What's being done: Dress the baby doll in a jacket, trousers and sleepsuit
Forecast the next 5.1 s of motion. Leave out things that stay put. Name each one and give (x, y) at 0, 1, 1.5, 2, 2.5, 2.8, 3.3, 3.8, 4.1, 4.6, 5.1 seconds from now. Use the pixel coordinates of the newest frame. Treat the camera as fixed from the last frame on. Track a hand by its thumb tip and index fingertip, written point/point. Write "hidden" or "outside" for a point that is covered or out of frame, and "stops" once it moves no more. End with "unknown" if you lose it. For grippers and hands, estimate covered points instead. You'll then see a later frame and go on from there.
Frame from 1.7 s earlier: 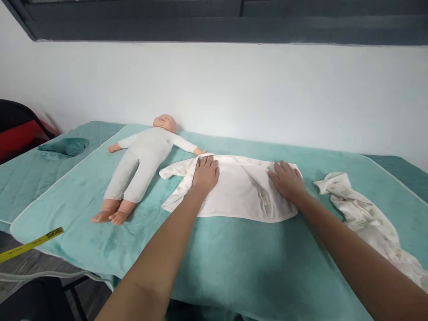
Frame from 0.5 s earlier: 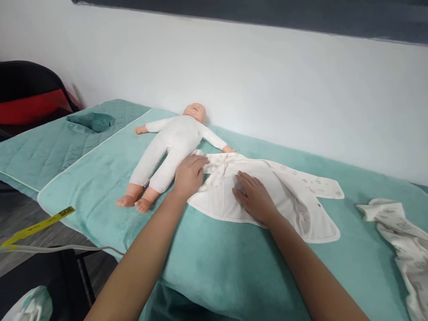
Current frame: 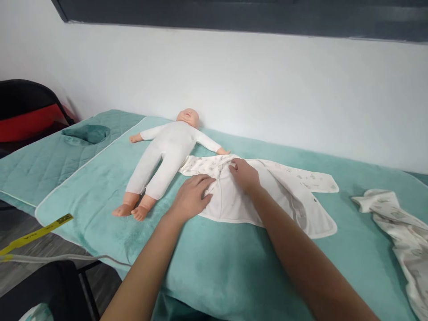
left hand: (210, 193)/(215, 181) (209, 192)/(211, 177) (204, 204)/(212, 185) (211, 191)/(207, 188) (205, 197)/(208, 186) (203, 201)/(211, 183) (197, 192)/(204, 184) (211, 203)/(222, 197) (224, 215)/(227, 206) (223, 217)/(225, 217) (223, 219)/(224, 221)
right hand: (231, 166)/(230, 164) (231, 171)/(226, 156) (227, 171)/(218, 168) (229, 169)/(223, 167) (228, 166)/(224, 162) (222, 173)/(219, 159) (237, 165)/(232, 163) (228, 167)/(232, 157) (227, 166)/(232, 158) (230, 171)/(227, 160) (226, 171)/(225, 158)

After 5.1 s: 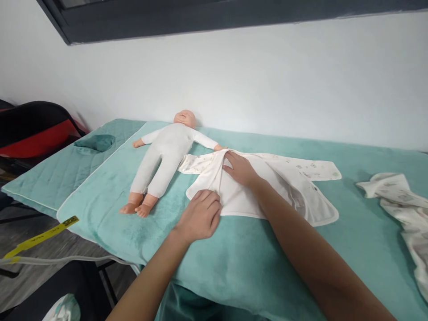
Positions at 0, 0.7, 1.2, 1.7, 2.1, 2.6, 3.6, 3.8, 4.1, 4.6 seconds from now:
baby doll: (170, 147) (170, 147) (170, 147) (170, 147) (170, 147) (169, 145) (241, 143) (269, 167) (263, 176) (262, 178)
white printed baby jacket: (259, 186) (254, 183) (255, 183) (256, 185) (258, 183) (273, 189) (273, 189) (273, 189) (273, 189) (229, 192)
left hand: (220, 212)/(221, 214) (222, 210)/(216, 216) (221, 208)/(215, 214) (219, 206)/(213, 215) (192, 187)/(193, 180) (149, 153)/(157, 154) (226, 154)/(222, 143) (258, 183)/(250, 170) (254, 188)/(248, 180) (232, 171)/(237, 166)
right hand: (224, 167)/(222, 155) (252, 165)/(249, 159) (243, 167)/(235, 163) (223, 171)/(224, 160) (223, 155)/(223, 153) (181, 122)/(190, 129) (245, 88)/(244, 102) unknown

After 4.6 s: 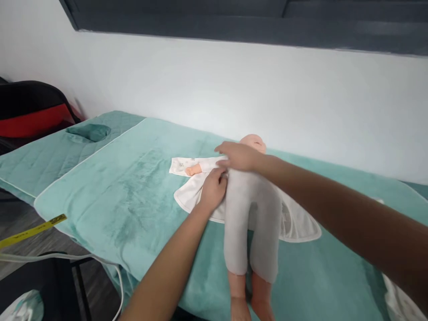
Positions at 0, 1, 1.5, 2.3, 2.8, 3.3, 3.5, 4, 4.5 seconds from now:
baby doll: (251, 187) (262, 190) (260, 189) (256, 188) (251, 185) (234, 191) stops
white printed baby jacket: (219, 198) (233, 195) (230, 196) (221, 193) (216, 194) (203, 182) (202, 182) (202, 176) (207, 181)
left hand: (224, 177)/(229, 173) (196, 167)/(198, 167) (207, 169)/(208, 170) (211, 171)/(212, 173) (211, 170)/(213, 172) (211, 169)/(214, 171) (213, 169)/(215, 171) (199, 188)/(195, 180) (204, 194)/(201, 185)
right hand: (219, 160)/(217, 151) (211, 167)/(217, 164) (267, 159)/(264, 161) (280, 178)/(273, 181) (269, 182)/(265, 177) (251, 190)/(253, 177) (251, 189)/(251, 178) stops

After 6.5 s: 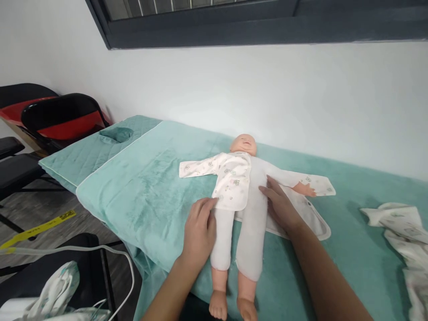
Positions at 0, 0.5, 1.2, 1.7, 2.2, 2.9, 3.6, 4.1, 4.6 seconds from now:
baby doll: (242, 189) (242, 189) (242, 189) (242, 189) (240, 186) (227, 183) (225, 183) (230, 187) (229, 187)
white printed baby jacket: (233, 182) (232, 185) (233, 186) (232, 187) (236, 177) (260, 198) (267, 198) (270, 200) (270, 199)
left hand: (209, 214)/(218, 200) (219, 218)/(224, 219) (212, 215)/(215, 210) (210, 221)/(213, 225) (283, 178)/(290, 174) (269, 166)/(277, 165) (266, 173)/(269, 167) (288, 192)/(282, 174) (290, 178)/(280, 168)
right hand: (258, 186)/(257, 177) (258, 186)/(257, 177) (264, 187)/(260, 183) (261, 188)/(259, 184) (311, 190)/(308, 189) (300, 189)/(302, 198) (320, 177)/(323, 189) (307, 192)/(305, 175) (333, 194)/(328, 177)

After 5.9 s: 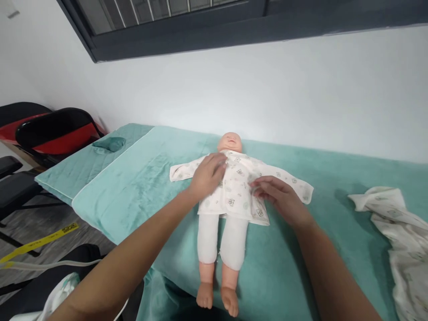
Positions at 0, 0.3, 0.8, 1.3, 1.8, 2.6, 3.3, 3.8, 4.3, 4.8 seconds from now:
white printed baby jacket: (235, 187) (233, 185) (231, 184) (232, 184) (228, 182) (230, 185) stops
white printed baby trousers: (403, 236) (403, 236) (403, 236) (403, 236) (403, 236) (403, 236) outside (298, 227) (206, 214) hidden
left hand: (225, 168)/(229, 162) (202, 181)/(206, 169) (173, 173)/(174, 166) (166, 175)/(171, 167) (164, 174)/(168, 167) (167, 176)/(170, 170) (166, 179)/(173, 167) (238, 198)/(245, 168) (212, 190)/(211, 163) (139, 141)/(125, 162)
right hand: (261, 186)/(256, 187) (261, 181)/(262, 184) (279, 188)/(277, 188) (282, 186)/(282, 185) (243, 217)/(244, 205) (215, 212)/(210, 219) (423, 269)/outside (278, 191)/(285, 195) (198, 167)/(208, 150) (153, 207)/(160, 186)

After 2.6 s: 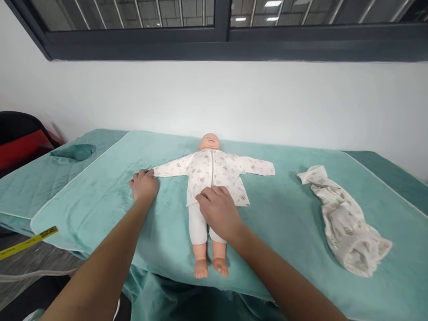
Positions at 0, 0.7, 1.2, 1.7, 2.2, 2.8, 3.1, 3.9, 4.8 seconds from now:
white printed baby trousers: (344, 221) (346, 225) (267, 194) (206, 178) (181, 189) (185, 202) (190, 223) (191, 221) (205, 246)
left hand: (152, 178)/(154, 173) (152, 181)/(158, 168) (222, 183)/(225, 159) (203, 172)/(201, 152) (153, 132)/(144, 146) (178, 150)/(183, 158) (202, 186)/(218, 177) (203, 164)/(214, 164) (229, 200)/(224, 200)
right hand: (204, 200)/(201, 206) (337, 209)/(351, 216) (251, 171)/(255, 174) (195, 150)/(198, 141) (183, 160)/(180, 153) (198, 131)/(194, 149) (223, 125)/(204, 142) (207, 190)/(190, 187) (269, 208)/(204, 209)

